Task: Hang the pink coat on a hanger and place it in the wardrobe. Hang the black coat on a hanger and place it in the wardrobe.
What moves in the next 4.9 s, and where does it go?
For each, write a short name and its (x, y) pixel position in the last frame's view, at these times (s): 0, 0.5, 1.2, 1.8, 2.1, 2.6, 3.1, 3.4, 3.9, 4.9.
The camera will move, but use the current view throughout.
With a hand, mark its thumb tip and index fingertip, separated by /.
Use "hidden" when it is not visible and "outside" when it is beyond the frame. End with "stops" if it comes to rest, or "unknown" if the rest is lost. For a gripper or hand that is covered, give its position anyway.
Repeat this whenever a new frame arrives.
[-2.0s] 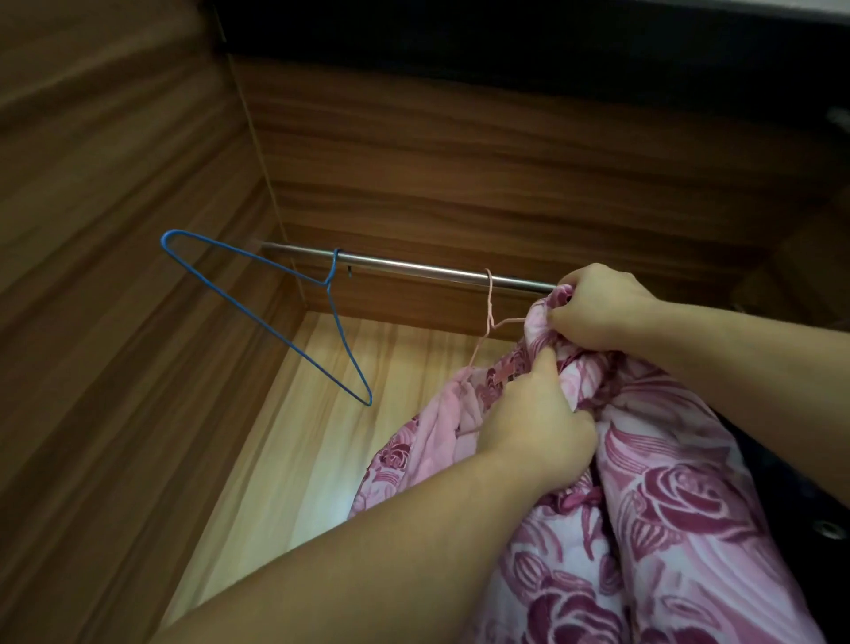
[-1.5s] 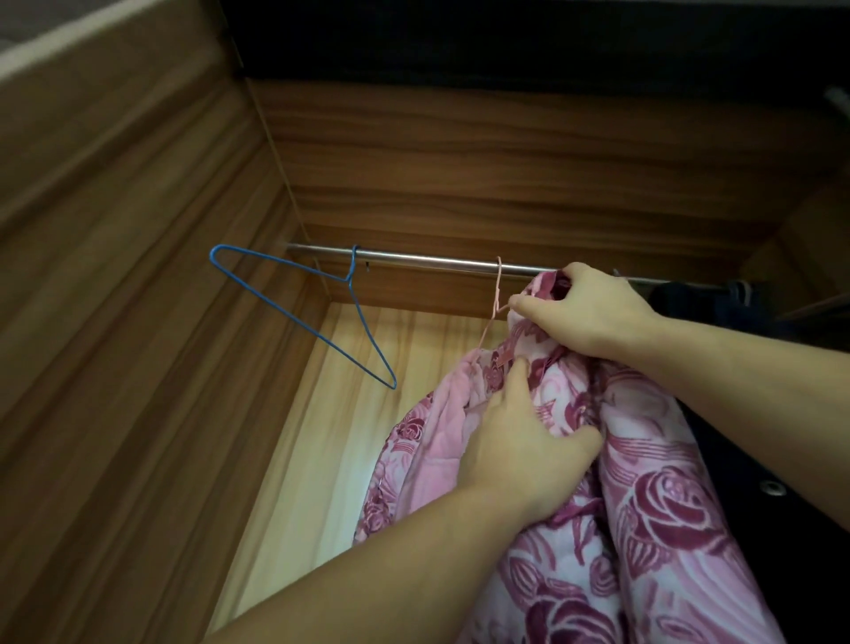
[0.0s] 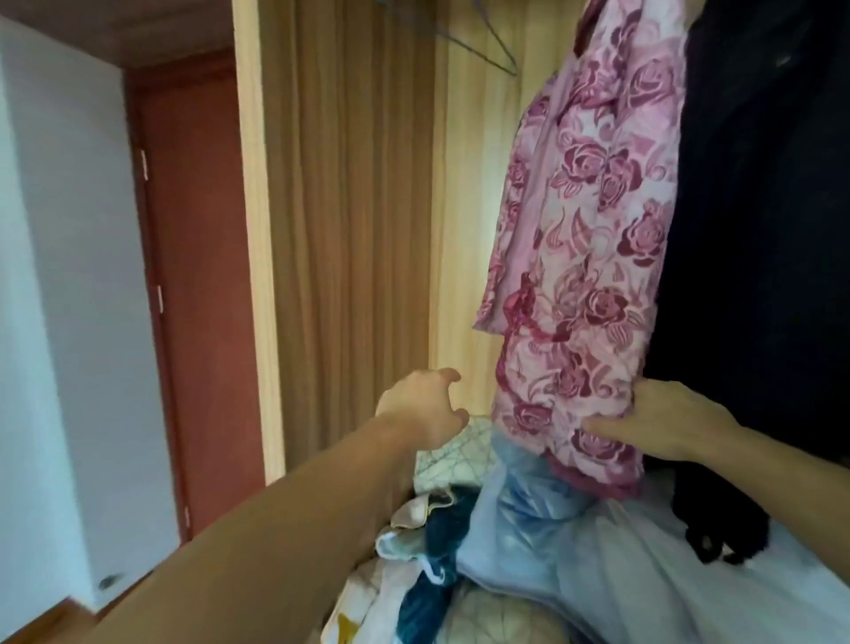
pink floral coat: (584, 239) (517, 320) hidden hidden hidden hidden hidden hidden hidden hidden
left hand: (462, 409)/(459, 371) (103, 570)/(126, 491) unknown
right hand: (573, 425)/(590, 399) (307, 553)/(343, 473) unknown

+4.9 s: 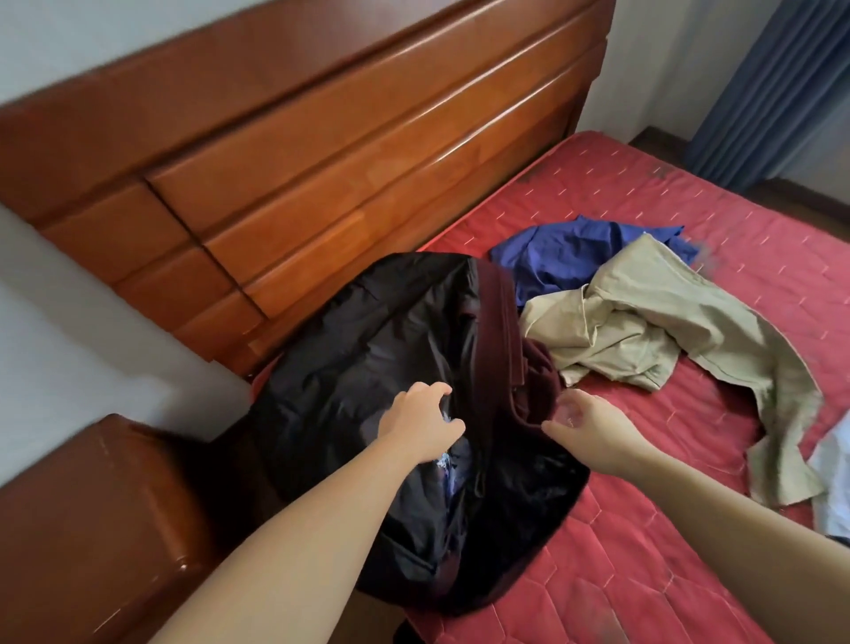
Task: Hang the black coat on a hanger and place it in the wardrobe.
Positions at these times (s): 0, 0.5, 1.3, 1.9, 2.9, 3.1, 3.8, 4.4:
black and maroon coat: (412, 412) (411, 399) (402, 385) (483, 339) outside outside (847, 541) outside
left hand: (458, 415)/(449, 382) (453, 376)/(448, 355) (462, 382)/(447, 354) (595, 325)/(581, 277) outside outside (810, 310)/outside outside
right hand: (541, 422)/(556, 400) (504, 387)/(513, 383) (455, 345)/(452, 347) (614, 165)/(604, 167) unknown

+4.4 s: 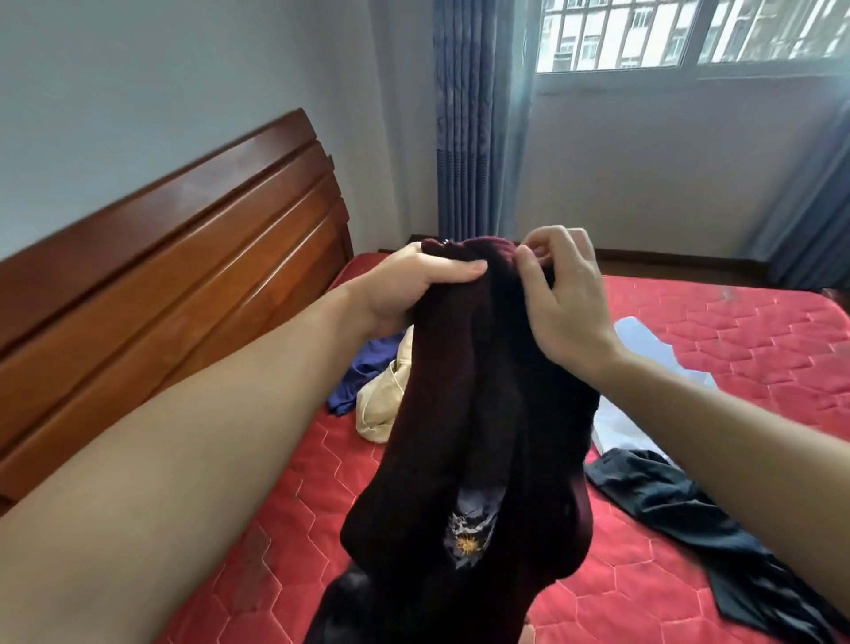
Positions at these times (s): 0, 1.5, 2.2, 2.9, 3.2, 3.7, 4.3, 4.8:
black and maroon coat: (478, 445) (446, 437) (446, 461) (517, 447) (519, 467) (530, 461) (568, 490) (556, 455)
left hand: (483, 276)/(497, 277) (431, 234)/(432, 250) (342, 350)/(322, 324) (435, 409)/(425, 382) (414, 363)/(406, 356) (412, 364)/(446, 346) (493, 320)/(507, 307) (474, 288)/(453, 275)
right hand: (518, 251)/(522, 255) (469, 427)/(477, 374) (526, 364)/(545, 363) (561, 275)/(571, 278) (597, 331)/(612, 306) (596, 307)/(637, 334) (636, 343)/(670, 355) (681, 301)/(713, 284)

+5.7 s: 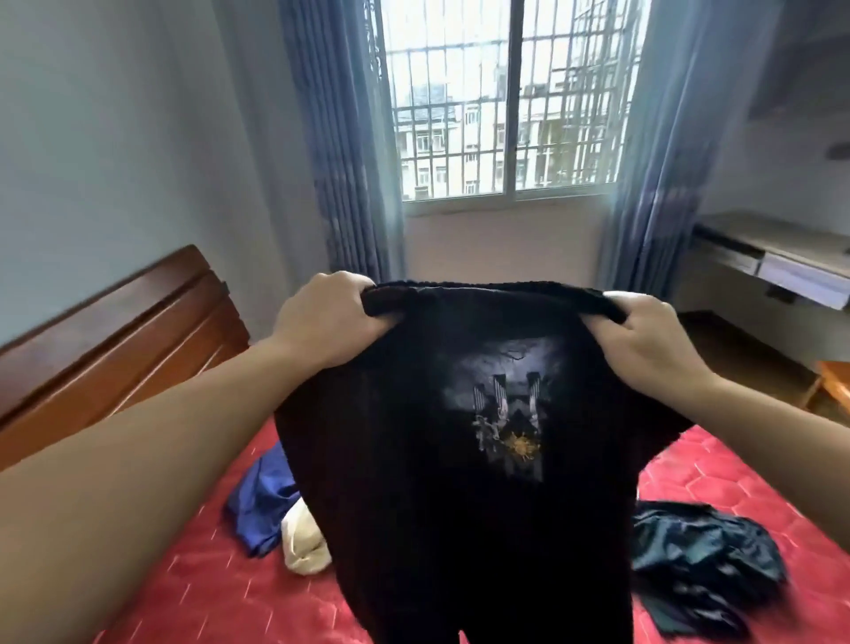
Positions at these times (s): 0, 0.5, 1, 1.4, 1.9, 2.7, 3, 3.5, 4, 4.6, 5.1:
black and maroon coat: (478, 458) (672, 541) hidden hidden hidden hidden hidden hidden hidden hidden hidden
left hand: (404, 310)/(375, 320) (622, 352)/(590, 341) outside unknown
right hand: (578, 307)/(598, 337) outside unknown

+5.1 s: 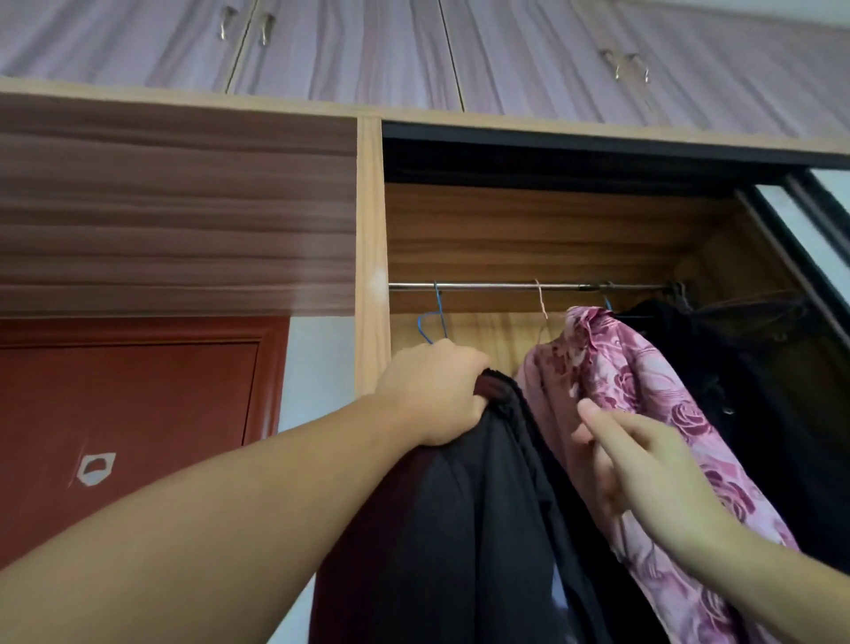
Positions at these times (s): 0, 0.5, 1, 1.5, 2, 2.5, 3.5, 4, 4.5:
black and maroon coat: (471, 538) (427, 452) (411, 433) (413, 436) (413, 437) (431, 477) hidden hidden hidden
blue wire hanger: (433, 323) (458, 317) (451, 318) (475, 340) (458, 369) (514, 437) hidden hidden hidden
left hand: (483, 384)/(481, 383) (437, 348)/(431, 343) (429, 346)/(428, 342) (428, 358)/(428, 354) (433, 360)/(430, 355) (451, 365)/(450, 362) outside/(736, 517) unknown
right hand: (575, 402)/(580, 456) (454, 337)/(447, 335) (425, 317)/(425, 326) (497, 326)/(502, 334) (460, 372)/(465, 381) (481, 408)/(477, 418) unknown

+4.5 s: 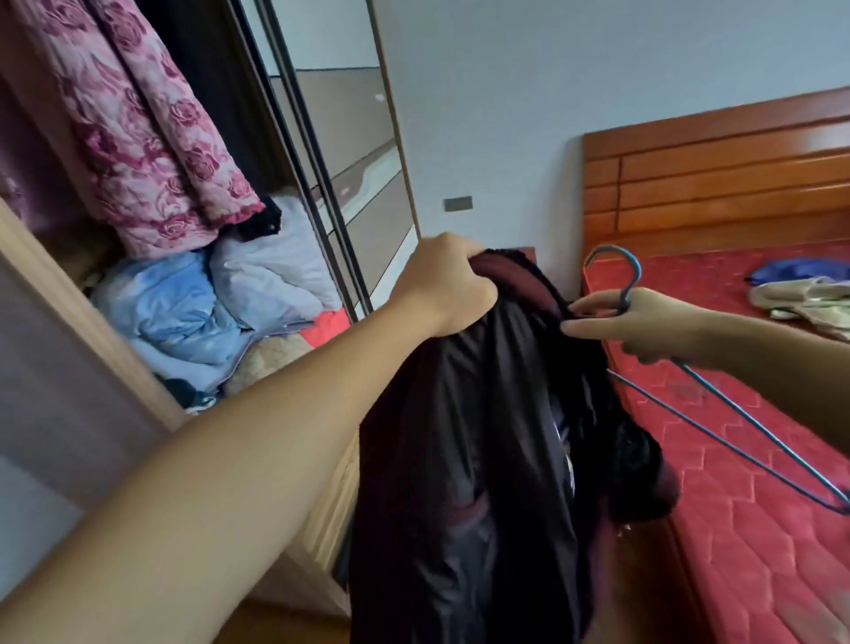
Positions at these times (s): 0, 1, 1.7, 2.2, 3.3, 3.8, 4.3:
black and maroon coat: (491, 458) (489, 470) (519, 477) (502, 514) (439, 478) (426, 477) (447, 436)
blue wire hanger: (677, 378) (642, 461) (620, 419) (618, 444) (501, 335) (399, 370) (430, 317)
left hand: (466, 288)/(458, 280) (429, 331)/(427, 328) (485, 324)/(500, 327) (532, 401)/(549, 390) (423, 310)/(462, 265) (331, 357)/(362, 319) (390, 321)/(390, 332)
right hand: (560, 324)/(558, 322) (602, 393)/(601, 404) (564, 344)/(568, 358) (576, 352)/(572, 368) (557, 425)/(552, 408) (543, 327)/(548, 328) (565, 224)/(548, 221)

